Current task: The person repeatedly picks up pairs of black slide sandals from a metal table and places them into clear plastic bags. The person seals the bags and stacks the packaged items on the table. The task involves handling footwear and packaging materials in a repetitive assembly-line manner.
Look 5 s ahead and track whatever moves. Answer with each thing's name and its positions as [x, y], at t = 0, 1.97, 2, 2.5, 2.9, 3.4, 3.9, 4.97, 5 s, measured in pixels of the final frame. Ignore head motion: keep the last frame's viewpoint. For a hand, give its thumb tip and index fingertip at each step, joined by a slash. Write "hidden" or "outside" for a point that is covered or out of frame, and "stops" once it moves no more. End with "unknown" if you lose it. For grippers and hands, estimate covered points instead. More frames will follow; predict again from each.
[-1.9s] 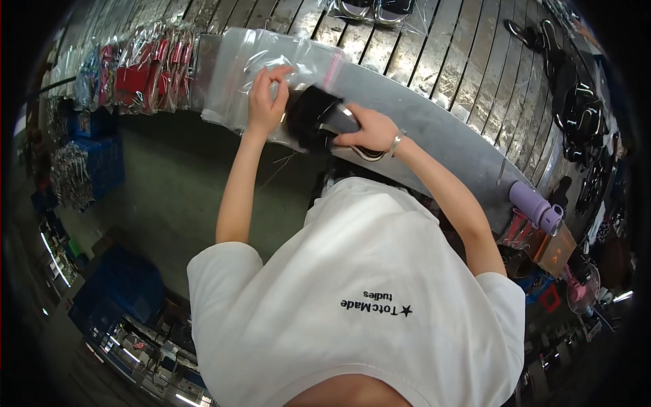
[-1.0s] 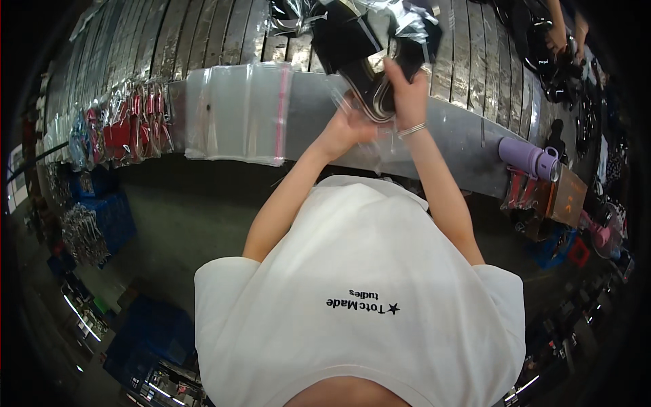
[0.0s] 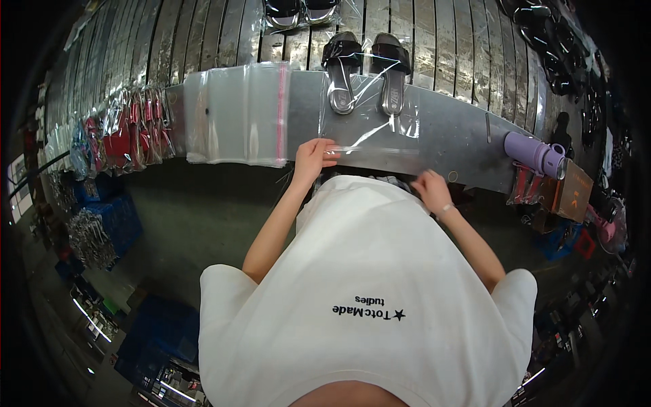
black slide sandal: [342, 71] [275, 0] [274, 0] outside stops
black slide sandal: [391, 72] [312, 11] [311, 11] outside stops
clear plastic bag: [369, 102] [301, 8] [301, 7] outside stops
black slide sandal: hidden hidden hidden [407, 11] [359, 144] [336, 134] [309, 110] [316, 21] [321, 20]
black slide sandal: hidden outside outside [494, 37] [381, 111] [355, 100] [308, 82] outside outside
clear plastic bag: [243, 114] [243, 114] [243, 114] [243, 114] [243, 114] [243, 114] [233, 117] [356, 33] [362, 34]
left hand: [323, 138]/[334, 142] [262, 23]/[264, 27] [260, 22]/[261, 25] [329, 9]/[380, 20] [327, 95]/[349, 106] [322, 140]/[317, 119] [252, 101]/[253, 96] [356, 156]/[369, 131] [360, 151]/[366, 115]
right hand: [404, 180]/[408, 178] outside/[492, 3] outside/[490, 3] [496, 53]/[517, 36] [395, 133]/[419, 102] [380, 135]/[393, 98] [329, 111]/[341, 90] [358, 44]/[371, 42] [364, 47]/[376, 46]

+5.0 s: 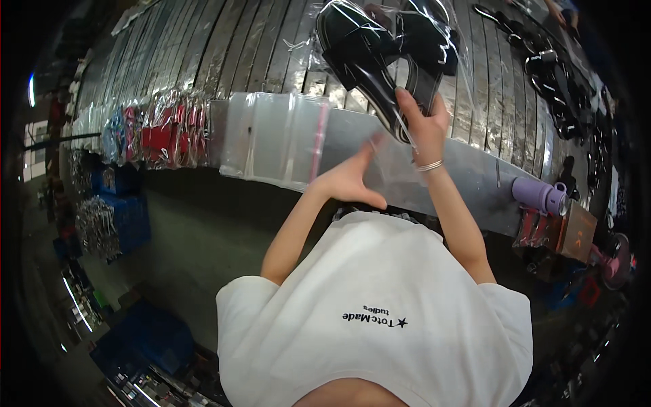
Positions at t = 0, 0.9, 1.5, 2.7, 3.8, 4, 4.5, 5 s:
black slide sandal: [362, 66] [376, 108] [376, 108] [332, 34] [326, 35] stops
black slide sandal: [426, 51] [415, 113] [415, 113] [375, 28] [366, 36] stops
clear plastic bag: [395, 81] [397, 136] [392, 137] [352, 31] [348, 36] stops
black slide sandal: hidden hidden hidden hidden [493, 58] [456, 71] [339, 120] [342, 152]
black slide sandal: hidden hidden hidden hidden [486, 52] [453, 47] [388, 96] [346, 121]
left hand: [384, 184]/[392, 153] [360, 159]/[368, 166] [336, 164]/[341, 162] [333, 16]/[304, 6] [442, 75]/[436, 70] [445, 81]/[434, 68] [339, 113]/[331, 107] [290, 135]/[287, 131]
right hand: [396, 93]/[406, 93] [384, 194]/[389, 190] [452, 261]/[451, 255] [371, 26]/[390, 25] [474, 74]/[476, 71] [470, 106]/[479, 92] [390, 136]/[393, 131] [360, 145]/[375, 133]

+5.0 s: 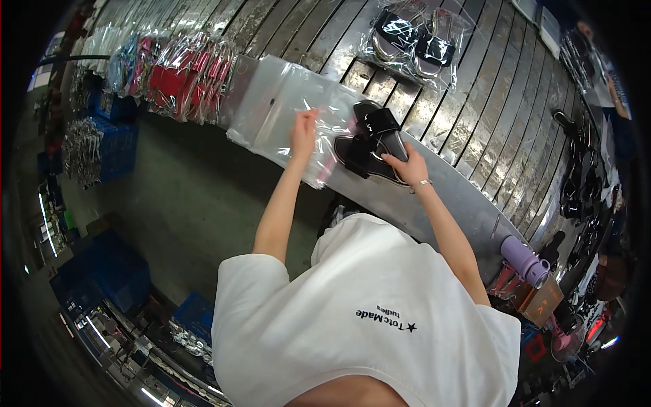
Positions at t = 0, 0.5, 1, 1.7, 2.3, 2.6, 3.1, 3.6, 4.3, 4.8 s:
black slide sandal: [366, 161] [333, 182] [383, 115] [448, 124] [438, 151] [438, 151] [438, 151] [431, 157] [413, 22] [409, 21]
black slide sandal: [384, 134] [342, 144] [431, 117] [492, 153] [469, 172] [469, 172] [469, 172] [458, 177] [449, 43] [449, 43]
clear plastic bag: [300, 122] [318, 151] [400, 116] [454, 145] [432, 167] [429, 172] [424, 169] [426, 159] [411, 39] [411, 40]
black slide sandal: hidden hidden hidden hidden hidden hidden hidden hidden [563, 150] [547, 151]
left hand: [314, 121]/[312, 115] [344, 148]/[350, 137] [406, 181]/[423, 175] [418, 195]/[425, 180] [390, 180]/[394, 186] [380, 182]/[383, 188] [369, 175]/[370, 176] [386, 148]/[385, 154] [361, 35]/[360, 42] [358, 17]/[354, 11]
right hand: [384, 157]/[400, 148] [347, 165]/[358, 156] [413, 138]/[415, 140] [456, 148]/[453, 153] [402, 194]/[408, 187] [395, 216]/[401, 214] [424, 273]/[428, 267] [445, 185]/[441, 193] [451, 65]/[455, 64] [534, 165]/[544, 173]

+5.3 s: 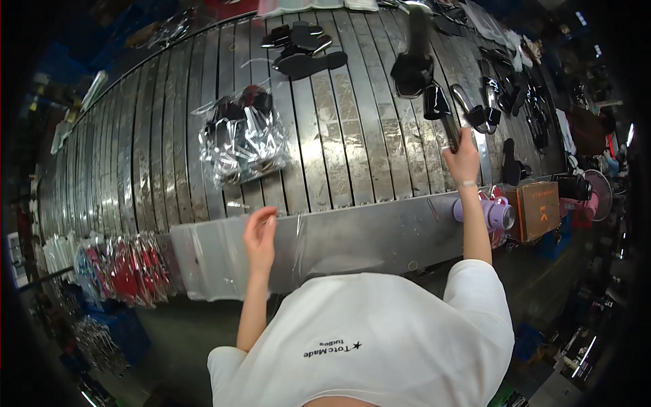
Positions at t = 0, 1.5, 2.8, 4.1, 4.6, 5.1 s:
black slide sandal: [413, 59] [333, 248] [335, 230] [307, 214] stops
black slide sandal: [441, 114] [360, 237] [374, 220] [336, 206] [332, 206] [337, 204]
clear plastic bag: [219, 258] [219, 258] [358, 198] [326, 219] [327, 230] [324, 209]
left hand: [267, 217]/[270, 208] [306, 235]/[310, 229] [338, 253]/[343, 239] [319, 251]/[322, 246] [295, 270]/[305, 270] [298, 246]/[302, 244]
right hand: [448, 147]/[460, 132] [357, 260]/[364, 247] [364, 245]/[375, 236] [341, 239]/[349, 210] [380, 284]/[381, 280] [359, 231]/[359, 225]

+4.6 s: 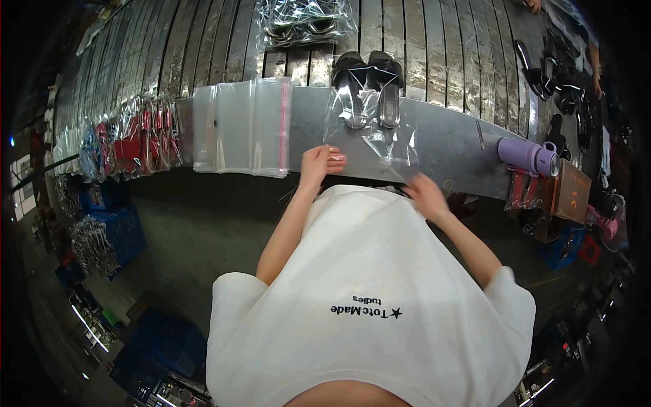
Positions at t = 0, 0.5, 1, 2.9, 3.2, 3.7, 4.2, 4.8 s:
black slide sandal: [351, 89] [353, 89] hidden outside stops
black slide sandal: [386, 88] [390, 90] [383, 41] outside stops
clear plastic bag: [370, 117] [373, 94] [357, 39] [306, 7] stops
black slide sandal: hidden hidden hidden [375, 109] [310, 103] [287, 164] [311, 62] [373, 69]
black slide sandal: hidden hidden hidden [423, 118] [327, 77] [279, 131] [356, 32] [429, 67]
clear plastic bag: [245, 127] [245, 127] [245, 127] [245, 127] [245, 127] [249, 125] [329, 49] [399, 83]
left hand: [326, 146]/[336, 151] [335, 123]/[340, 123] [357, 40]/[337, 29] [366, 126]/[365, 123] [282, 115]/[282, 107] [248, 123]/[249, 118] [324, 115]/[318, 100] [369, 136]/[377, 121]
right hand: [412, 195]/[413, 192] [404, 130]/[404, 124] [368, 53]/[376, 27] [406, 140]/[419, 139] [331, 119]/[337, 104] [303, 149]/[310, 127] [340, 72]/[356, 68] [393, 91]/[399, 96]

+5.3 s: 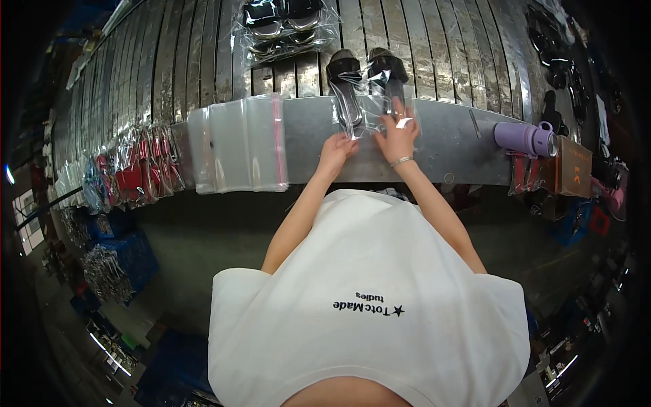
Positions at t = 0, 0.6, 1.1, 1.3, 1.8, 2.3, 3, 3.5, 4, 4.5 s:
black slide sandal: [346, 90] [346, 90] [346, 90] [337, 95] outside [248, 15] [248, 15] [248, 15] hidden hidden
black slide sandal: [388, 83] [384, 90] [384, 90] [385, 99] outside [304, 7] [304, 7] [304, 7] hidden hidden
clear plastic bag: [370, 107] [368, 115] [362, 115] [361, 101] outside [283, 7] stops
black slide sandal: hidden hidden hidden hidden hidden [561, 95] [538, 68] outside [214, 110] [267, 144]
black slide sandal: hidden hidden hidden hidden hidden hidden hidden hidden [342, 65] [303, 118]
left hand: [350, 139]/[352, 136] [332, 150]/[342, 154] [313, 148]/[316, 144] [323, 134]/[324, 135] [240, 9]/[249, 12] [202, 43]/[205, 49] [248, 2]/outside [399, 59]/[414, 2] [259, 99]/[280, 87] [259, 133]/[259, 125]
right hand: [378, 132]/[383, 115] [356, 163]/[361, 157] [434, 186]/[428, 174] [405, 133]/[403, 131] outside/[346, 2] outside [529, 80]/[531, 82] [488, 19]/[465, 1] [349, 101]/[345, 97] [316, 142]/[330, 123]

